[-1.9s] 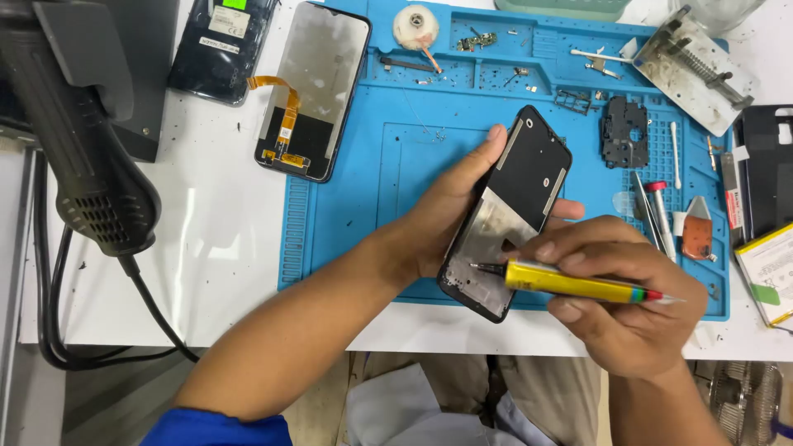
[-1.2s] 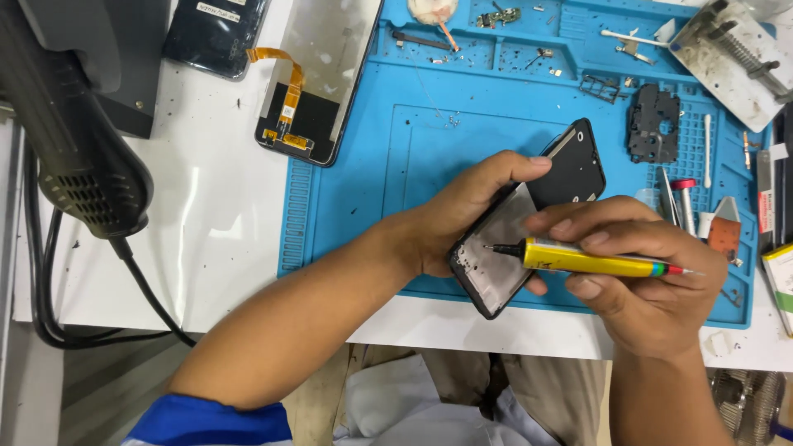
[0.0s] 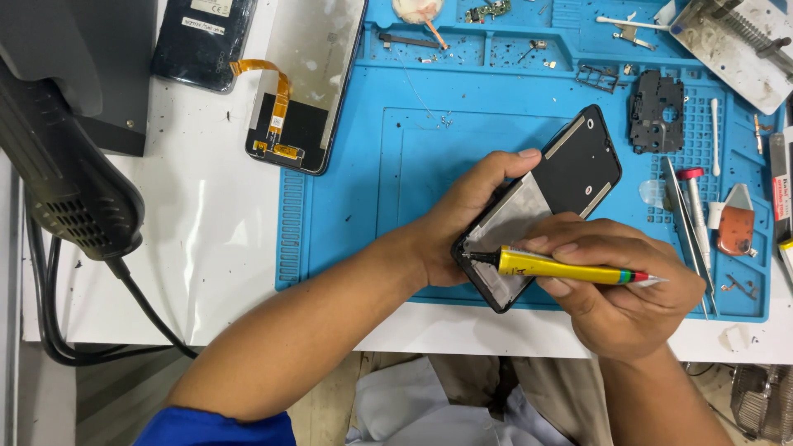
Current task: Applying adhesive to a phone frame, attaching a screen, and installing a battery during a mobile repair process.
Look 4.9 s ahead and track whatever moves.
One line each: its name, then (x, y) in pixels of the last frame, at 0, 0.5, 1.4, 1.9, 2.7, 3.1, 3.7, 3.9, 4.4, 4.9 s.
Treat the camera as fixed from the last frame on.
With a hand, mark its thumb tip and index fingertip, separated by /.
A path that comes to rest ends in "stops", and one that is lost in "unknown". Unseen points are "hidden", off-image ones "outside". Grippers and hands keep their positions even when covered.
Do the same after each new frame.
yellow glue tube: (563, 269) (583, 248) (597, 253) (571, 269) (569, 265) (569, 263) (571, 262) (571, 260) (574, 255) (578, 251)
left hand: (538, 156)/(532, 211) (541, 153)/(569, 213) (539, 156)/(569, 205) (547, 165)/(548, 220) (548, 165)/(537, 231) (548, 168)/(525, 242) (551, 168)/(525, 254) (551, 167)/(527, 254) (545, 161)/(522, 249) (546, 160)/(539, 251)
right hand: (545, 279)/(565, 254) (586, 260)/(578, 232) (572, 269)/(581, 240) (541, 281)/(561, 251) (541, 275)/(560, 246) (540, 272)/(558, 243) (548, 273)/(558, 243) (546, 268)/(560, 240) (556, 264)/(566, 240) (549, 258)/(561, 233)

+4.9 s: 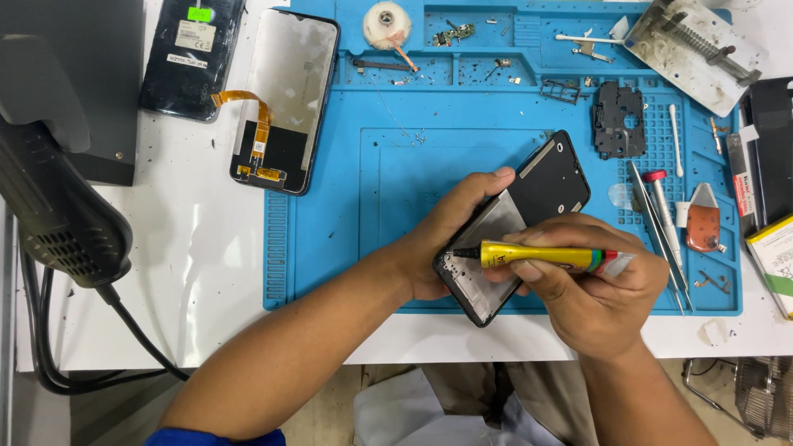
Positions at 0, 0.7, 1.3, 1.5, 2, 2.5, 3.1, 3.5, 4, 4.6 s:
yellow glue tube: (543, 256) (550, 251) (556, 246) (558, 244) (561, 244) (559, 243) (564, 237) (568, 235) (577, 230) (581, 225)
left hand: (510, 172)/(509, 259) (511, 174)/(525, 258) (512, 174)/(518, 264) (512, 172)/(521, 258) (513, 171)/(525, 266) (512, 174)/(531, 256) (513, 174)/(529, 264) (510, 169)/(545, 254) (515, 174)/(550, 245) (515, 176)/(556, 235)
right hand: (517, 265)/(527, 240) (527, 258)/(539, 234) (532, 254)/(546, 228) (535, 253)/(551, 227) (542, 252)/(554, 229) (537, 252)/(545, 230) (542, 239)/(543, 227) (544, 235)/(548, 224) (552, 230)/(555, 223) (560, 225)/(566, 211)

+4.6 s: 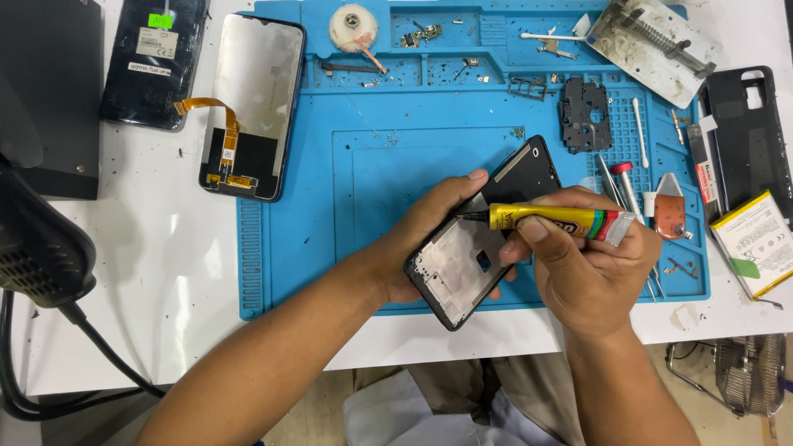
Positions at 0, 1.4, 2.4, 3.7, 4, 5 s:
yellow glue tube: (549, 219) (555, 212) (568, 202) (575, 198) (577, 196) (590, 189)
right hand: (529, 220)/(535, 205) (540, 210)/(543, 197) (552, 201)/(561, 190) (559, 195)/(566, 187) (564, 192)/(568, 182) (576, 184)/(584, 175)

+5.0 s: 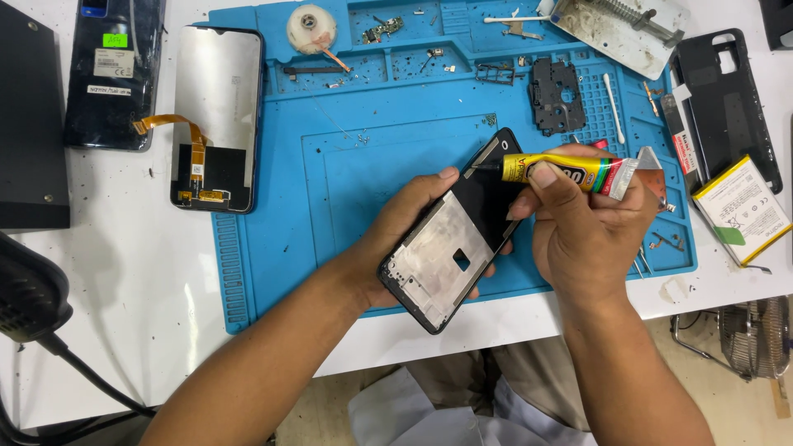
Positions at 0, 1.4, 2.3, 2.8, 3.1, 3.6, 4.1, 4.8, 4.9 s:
yellow glue tube: (559, 172) (566, 166) (578, 156) (581, 154) (583, 152) (587, 150) (585, 154) stops
right hand: (544, 168)/(552, 158) (551, 160)/(560, 151) (563, 148)/(576, 142) (566, 145)/(585, 139) (569, 142)/(590, 140) (574, 141)/(592, 139) (571, 143)/(582, 143) stops

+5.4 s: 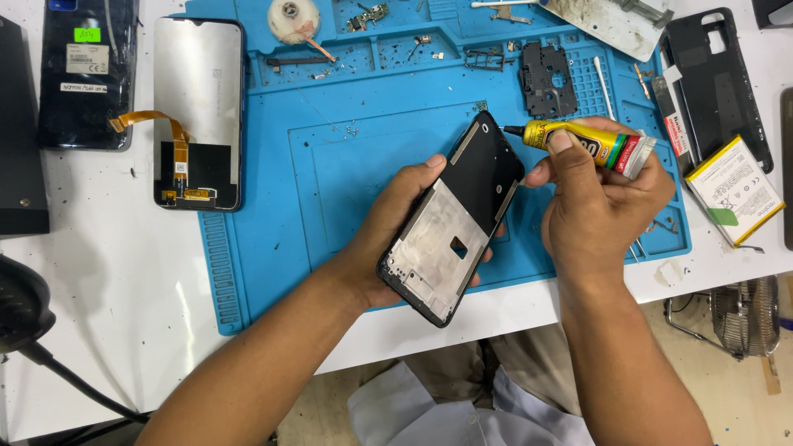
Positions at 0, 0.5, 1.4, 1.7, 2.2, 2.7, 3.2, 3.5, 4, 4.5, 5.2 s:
black and silver phone frame: (451, 218) (449, 190) (421, 146) (446, 175) (497, 219) (481, 248) (484, 261) stops
yellow glue tube: (579, 142) (600, 129) (557, 170) (578, 176) (637, 165) (588, 186) (532, 198) (494, 213) (480, 212) stops
left hand: (440, 160)/(505, 201) (407, 155)/(488, 153) (345, 139)/(419, 85) (376, 145)/(426, 141) (411, 174)/(474, 173) (449, 175)/(491, 202) (463, 200)/(486, 237) (455, 211)/(451, 239) (453, 203)/(475, 236) (453, 199)/(473, 236) (458, 207)/(465, 232)
right hand: (562, 132)/(566, 133) (604, 137)/(608, 118) (558, 178)/(548, 162) (579, 190)/(560, 168) (642, 179)/(613, 163) (587, 203)/(563, 186) (512, 224)/(507, 192) (476, 240)/(468, 207) (464, 230)/(462, 203) stops

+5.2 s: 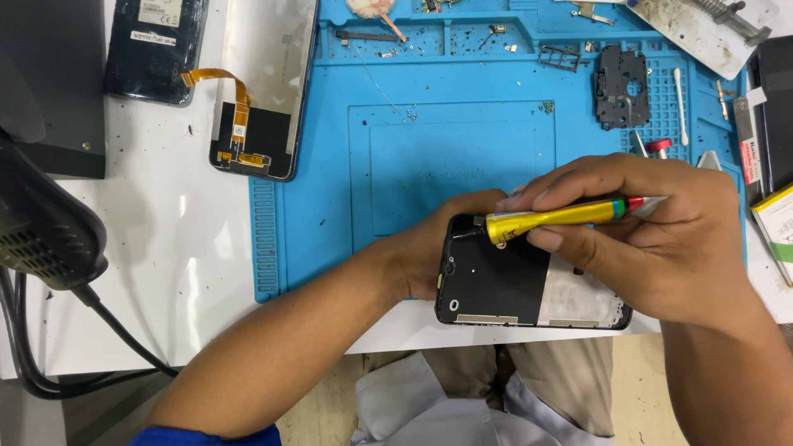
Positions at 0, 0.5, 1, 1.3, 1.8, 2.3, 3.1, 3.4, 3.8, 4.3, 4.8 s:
black and silver phone frame: (537, 273) (535, 270) (536, 272) (536, 272) (535, 268) (538, 262) stops
yellow glue tube: (553, 218) (554, 210) (555, 214) (558, 212) (565, 212) (577, 220) (584, 224) (588, 223) (600, 223) (617, 223) (626, 222)
left hand: (518, 209)/(523, 235) (517, 208)/(508, 231) (516, 212)/(511, 236) (515, 209)/(503, 231) (515, 212)/(508, 231) (520, 203)/(510, 233) (527, 196)/(544, 226) (524, 194)/(554, 229) (525, 199)/(558, 227) (529, 201)/(551, 226) (524, 198)/(578, 224)
right hand: (536, 236)/(536, 205) (535, 225)/(541, 195) (536, 227)/(539, 200) (539, 227)/(544, 195) (540, 217)/(550, 197) (549, 222)/(564, 203) (557, 218)/(581, 205) (564, 217)/(583, 204) (575, 216)/(595, 205) (586, 214)/(609, 201) (601, 212)/(626, 203)

